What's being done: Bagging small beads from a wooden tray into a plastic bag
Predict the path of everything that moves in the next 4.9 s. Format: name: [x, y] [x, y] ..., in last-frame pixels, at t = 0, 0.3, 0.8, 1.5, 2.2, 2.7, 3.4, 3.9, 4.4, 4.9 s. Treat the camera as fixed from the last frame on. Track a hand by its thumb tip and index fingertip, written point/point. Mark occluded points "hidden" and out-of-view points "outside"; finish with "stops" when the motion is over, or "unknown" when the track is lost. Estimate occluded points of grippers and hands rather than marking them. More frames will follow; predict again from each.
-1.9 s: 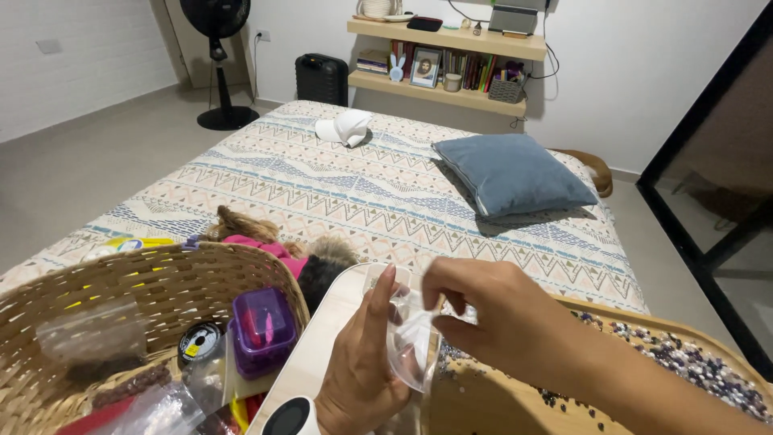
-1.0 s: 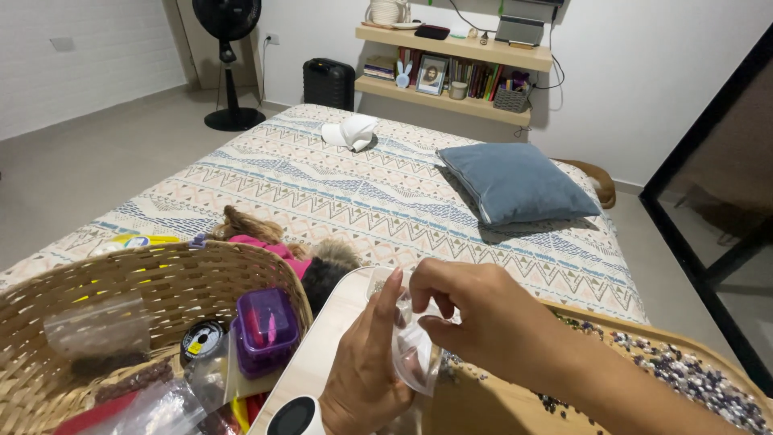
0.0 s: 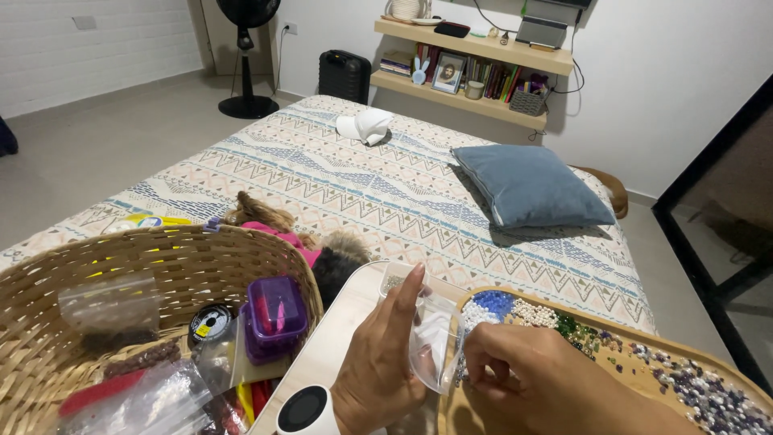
right hand: [468, 386]/[479, 384] [471, 386]/[476, 383] [486, 359]/[487, 349] [471, 367]/[470, 358] [476, 372]/[469, 354] [453, 324]/[456, 280] [464, 374]/[465, 351] [469, 335]/[475, 297] [499, 372]/[488, 341] [491, 365]/[474, 334]

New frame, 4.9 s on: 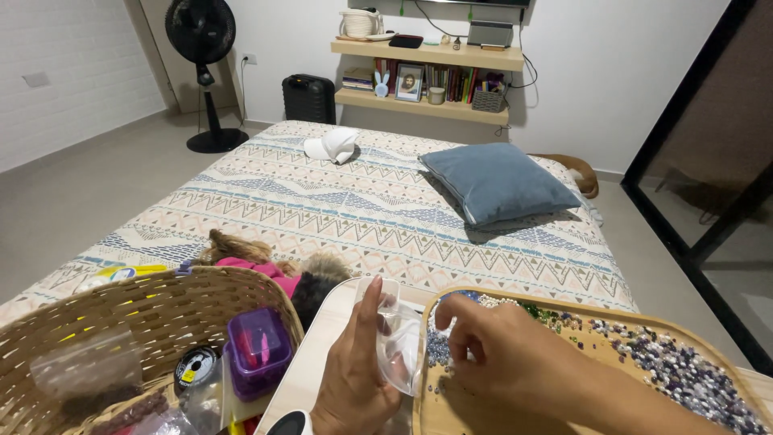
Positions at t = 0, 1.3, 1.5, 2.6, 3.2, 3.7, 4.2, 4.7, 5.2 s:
left hand: [391, 358]/[374, 281] [390, 356]/[373, 282] [381, 380]/[374, 284] [389, 357]/[374, 282] [389, 358]/[374, 282] [390, 360]/[376, 282] [390, 363]/[378, 280] [388, 355]/[374, 279] [389, 355]/[375, 280]
right hand: [459, 363]/[440, 336] [425, 325]/[411, 306] [429, 338]/[420, 314] [412, 323]/[402, 296] [460, 367]/[448, 349] [457, 374]/[441, 351] [439, 337]/[436, 301] [439, 341]/[433, 310] [443, 354]/[426, 338]

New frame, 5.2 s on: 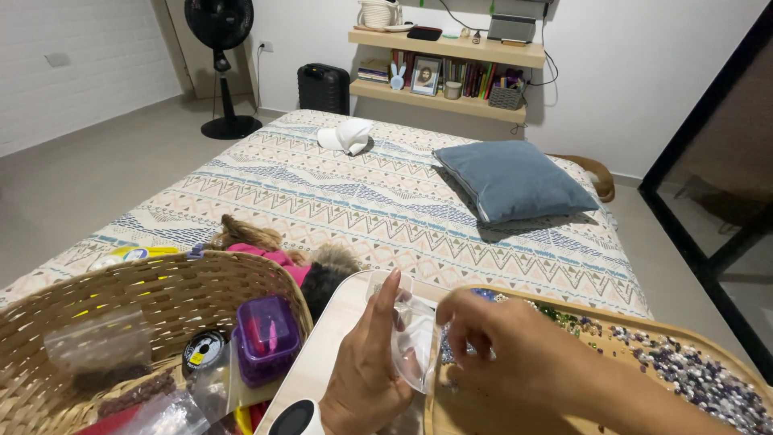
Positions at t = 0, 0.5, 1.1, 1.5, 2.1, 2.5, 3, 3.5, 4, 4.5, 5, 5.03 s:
left hand: [402, 351]/[392, 274] [399, 352]/[394, 272] [400, 365]/[393, 273] [403, 354]/[394, 274] [401, 352]/[395, 274] [397, 361]/[394, 274] [399, 359]/[395, 274] [396, 368]/[394, 273] [398, 359]/[394, 273] stops
right hand: [459, 353]/[442, 336] [458, 383]/[450, 375] [452, 382]/[444, 370] [433, 321]/[430, 311] [502, 379]/[499, 371] [494, 378]/[487, 368] [483, 400]/[482, 402] [453, 397]/[446, 402] [474, 425]/[489, 431] [476, 408]/[490, 417] [457, 391]/[464, 397] [462, 400]/[470, 405]

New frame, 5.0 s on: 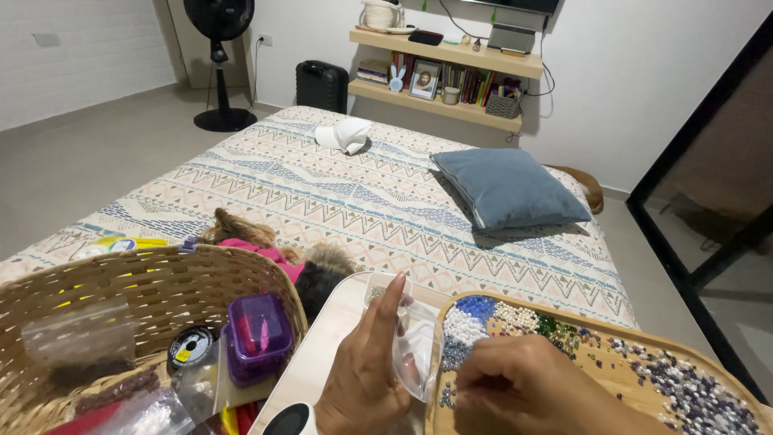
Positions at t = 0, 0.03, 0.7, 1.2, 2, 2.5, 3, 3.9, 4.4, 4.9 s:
right hand: [456, 399]/[462, 405] [461, 408]/[469, 413] [537, 379]/[541, 387] [505, 387]/[505, 394] [500, 356]/[501, 362] [480, 369]/[483, 379] [460, 399]/[466, 404] [449, 361]/[444, 367] [453, 362]/[449, 366] [422, 329]/[422, 332]

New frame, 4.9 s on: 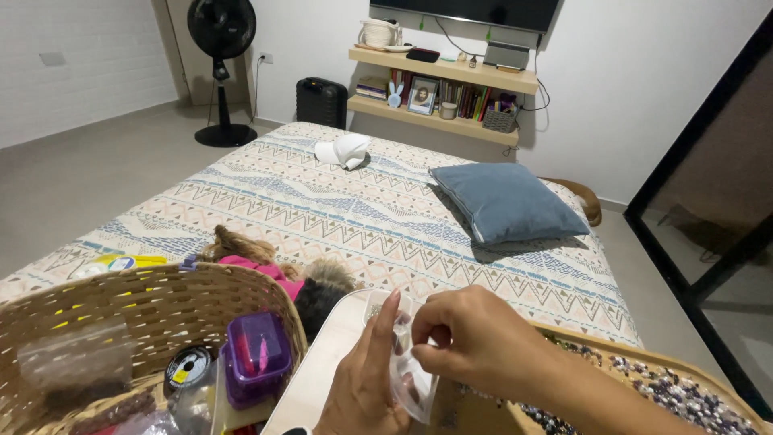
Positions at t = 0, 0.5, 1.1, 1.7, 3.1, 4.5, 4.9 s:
right hand: [424, 349]/[425, 353] [464, 389]/[469, 400] [465, 390]/[469, 396] [491, 394]/[504, 396] [520, 415]/[528, 423] [515, 425]/[498, 390] [508, 425]/[502, 400]

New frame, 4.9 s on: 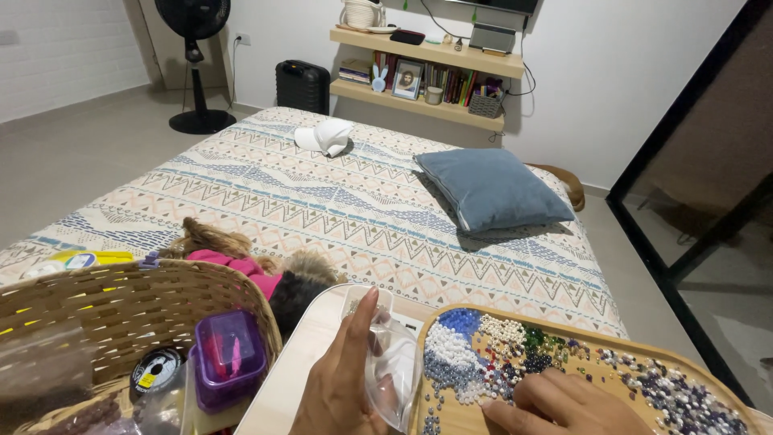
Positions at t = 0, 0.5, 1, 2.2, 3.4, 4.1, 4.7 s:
right hand: [494, 428]/[488, 401] outside [481, 422]/[485, 362] outside/[518, 345] [503, 404]/[480, 320] [476, 389]/[436, 322] [470, 387]/[428, 325]

